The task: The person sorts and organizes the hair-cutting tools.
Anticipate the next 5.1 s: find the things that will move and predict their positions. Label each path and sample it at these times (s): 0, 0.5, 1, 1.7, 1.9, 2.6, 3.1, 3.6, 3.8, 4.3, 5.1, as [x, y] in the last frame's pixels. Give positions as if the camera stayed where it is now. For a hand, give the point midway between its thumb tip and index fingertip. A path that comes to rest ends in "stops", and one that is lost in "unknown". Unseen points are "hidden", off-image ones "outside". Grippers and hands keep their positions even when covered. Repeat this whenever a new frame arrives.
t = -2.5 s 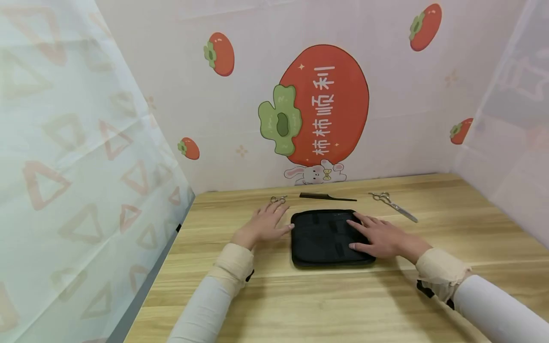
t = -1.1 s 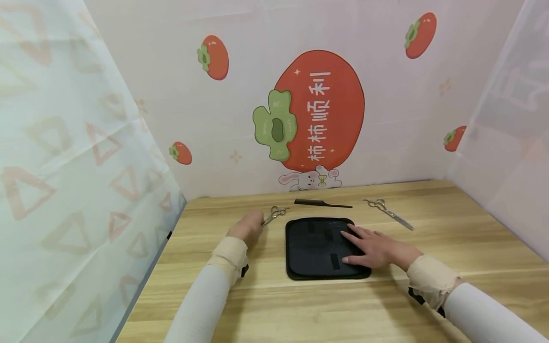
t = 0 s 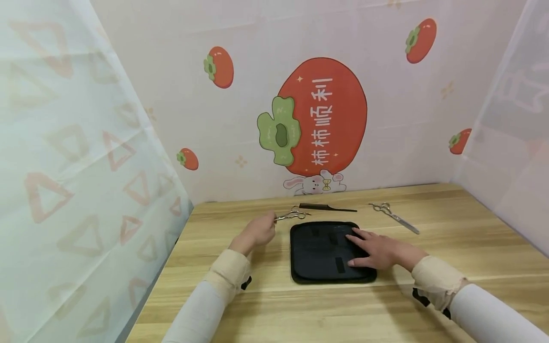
silver hair-cutting scissors: [283, 217] [296, 223] [315, 231] [327, 234] [328, 236] [328, 236] [340, 231] [351, 229] [353, 229] [353, 227] [342, 226]
left hand: [271, 224] [284, 227] [300, 234] [315, 239] [316, 240] [313, 240] [302, 240] [298, 249] [298, 252] [300, 256] [300, 256]
right hand: [345, 251] [347, 237] [335, 231] [334, 236] [335, 238] [336, 240] [348, 236] [358, 235] [360, 234] [360, 231] [346, 227]

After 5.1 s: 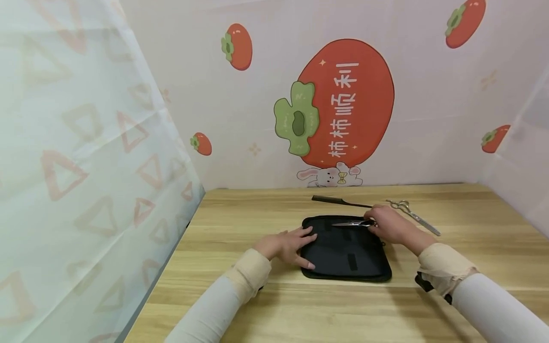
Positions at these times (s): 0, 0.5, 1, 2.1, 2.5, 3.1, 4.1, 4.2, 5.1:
silver hair-cutting scissors: [359, 224] [356, 224] [353, 224] [345, 223] [344, 224] [340, 224] [337, 223] stops
right hand: [363, 225] [360, 226] [358, 225] [353, 222] [349, 224] [344, 224] [341, 224] stops

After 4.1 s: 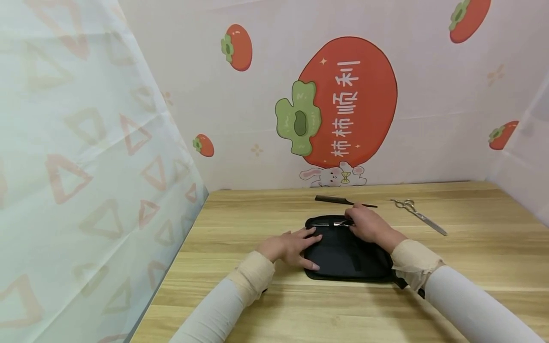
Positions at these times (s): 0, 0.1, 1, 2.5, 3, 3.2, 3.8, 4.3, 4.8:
right hand: [344, 224] [344, 224] [343, 223] [348, 230] [344, 227] [343, 226] [353, 220] [383, 210] [420, 213]

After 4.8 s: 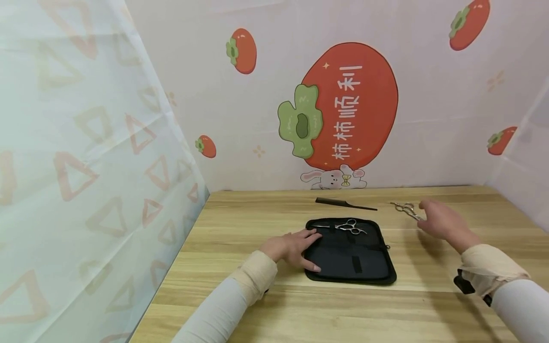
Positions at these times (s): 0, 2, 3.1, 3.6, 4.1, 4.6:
silver thinning shears: [419, 219] [416, 235] [369, 237] [352, 242] [346, 245] [338, 247]
right hand: [420, 216] [427, 244] [383, 245] [365, 249] [356, 252] [346, 253]

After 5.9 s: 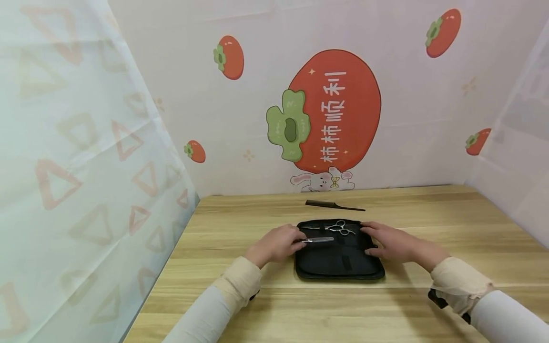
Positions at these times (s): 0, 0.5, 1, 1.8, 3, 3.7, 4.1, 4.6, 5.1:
silver thinning shears: [308, 240] [308, 237] [313, 237] [322, 237] [324, 239] [330, 239] stops
left hand: [302, 246] [301, 242] [307, 240] [320, 240] [301, 248] [309, 241] [310, 240] [315, 240] [320, 241]

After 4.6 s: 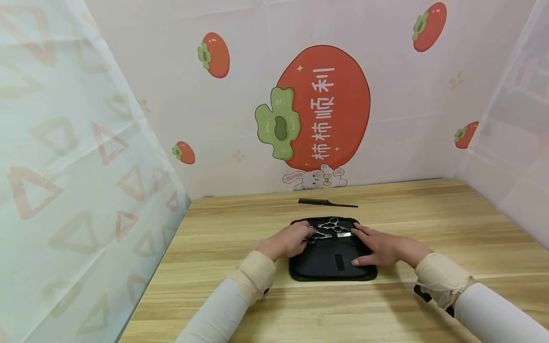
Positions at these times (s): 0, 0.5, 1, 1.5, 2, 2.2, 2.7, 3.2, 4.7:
black tail comb: [328, 202] [328, 202] [328, 202] [328, 202] [328, 202] [328, 202] [328, 202] [328, 202] [321, 211]
left hand: [308, 239] [313, 239] [313, 242] [308, 245] [305, 247] [305, 248] [300, 245] [300, 233] [300, 214]

